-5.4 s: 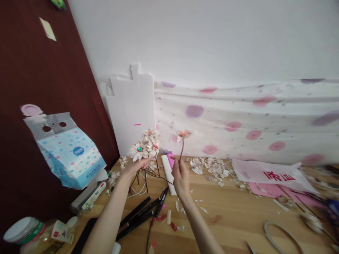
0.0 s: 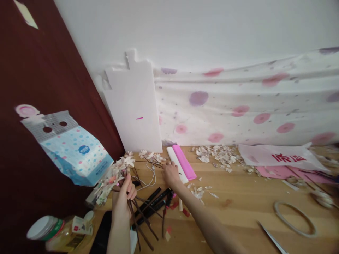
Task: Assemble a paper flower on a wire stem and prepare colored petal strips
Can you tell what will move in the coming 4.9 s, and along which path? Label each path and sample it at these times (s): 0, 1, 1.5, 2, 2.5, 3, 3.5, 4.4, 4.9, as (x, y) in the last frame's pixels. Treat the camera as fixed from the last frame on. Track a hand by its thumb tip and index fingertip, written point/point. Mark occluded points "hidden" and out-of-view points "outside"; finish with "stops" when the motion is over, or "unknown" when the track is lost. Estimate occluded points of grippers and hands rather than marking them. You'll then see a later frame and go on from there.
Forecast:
bunch of paper flowers on wire stems: (118, 176) (127, 174) (131, 170) (129, 164) (129, 155) (128, 161) stops
stemless white paper flower head: (157, 158) (157, 158) (157, 158) (157, 158) (157, 158) (157, 158) (158, 158) (167, 154) (171, 161)
left hand: (132, 172)/(129, 180) (140, 172)/(137, 173) (143, 167)/(140, 171) unknown
right hand: (161, 170)/(162, 168) (167, 173)/(169, 171) (161, 174)/(162, 176) (151, 186)/(149, 189) (168, 174)/(168, 173) (163, 166)/(163, 164) (157, 157)/(159, 154) (166, 153)/(168, 151) (171, 157)/(173, 159)

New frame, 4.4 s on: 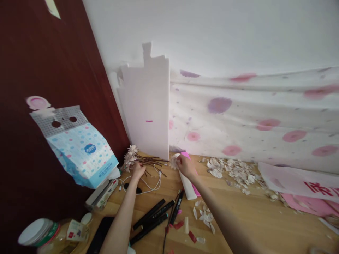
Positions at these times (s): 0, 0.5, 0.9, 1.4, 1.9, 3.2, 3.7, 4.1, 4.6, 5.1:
stemless white paper flower head: (174, 162) (178, 171) (184, 178) (186, 175) (196, 201) hidden hidden hidden hidden hidden
left hand: (145, 161)/(142, 159) (170, 148)/(167, 135) (172, 140)/(172, 128) (181, 147)/(181, 148) (200, 204)/(192, 190) outside outside outside (164, 232)/(164, 224) (163, 233)/(164, 236)
right hand: (174, 160)/(176, 159) (179, 167)/(181, 169) (187, 174)/(189, 178) (190, 172)/(190, 175) (204, 212)/(204, 198) unknown

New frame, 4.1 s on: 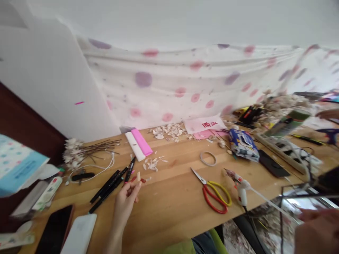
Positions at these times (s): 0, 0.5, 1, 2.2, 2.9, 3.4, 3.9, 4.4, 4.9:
left hand: (141, 182)/(139, 190) (118, 187)/(119, 184) (122, 190)/(124, 191) (133, 151)/(132, 148) (134, 151)/(133, 149) (127, 150)/(127, 147) unknown

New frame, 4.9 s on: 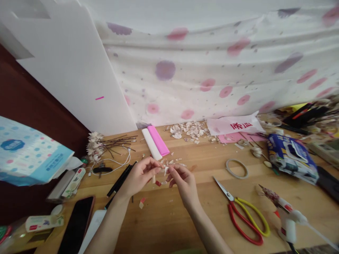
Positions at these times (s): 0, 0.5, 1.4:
left hand: (162, 167)/(159, 168) (136, 142)/(134, 142) (141, 133)/(140, 131)
right hand: (170, 166)/(167, 170) (178, 165)/(176, 167) (185, 162)/(182, 165)

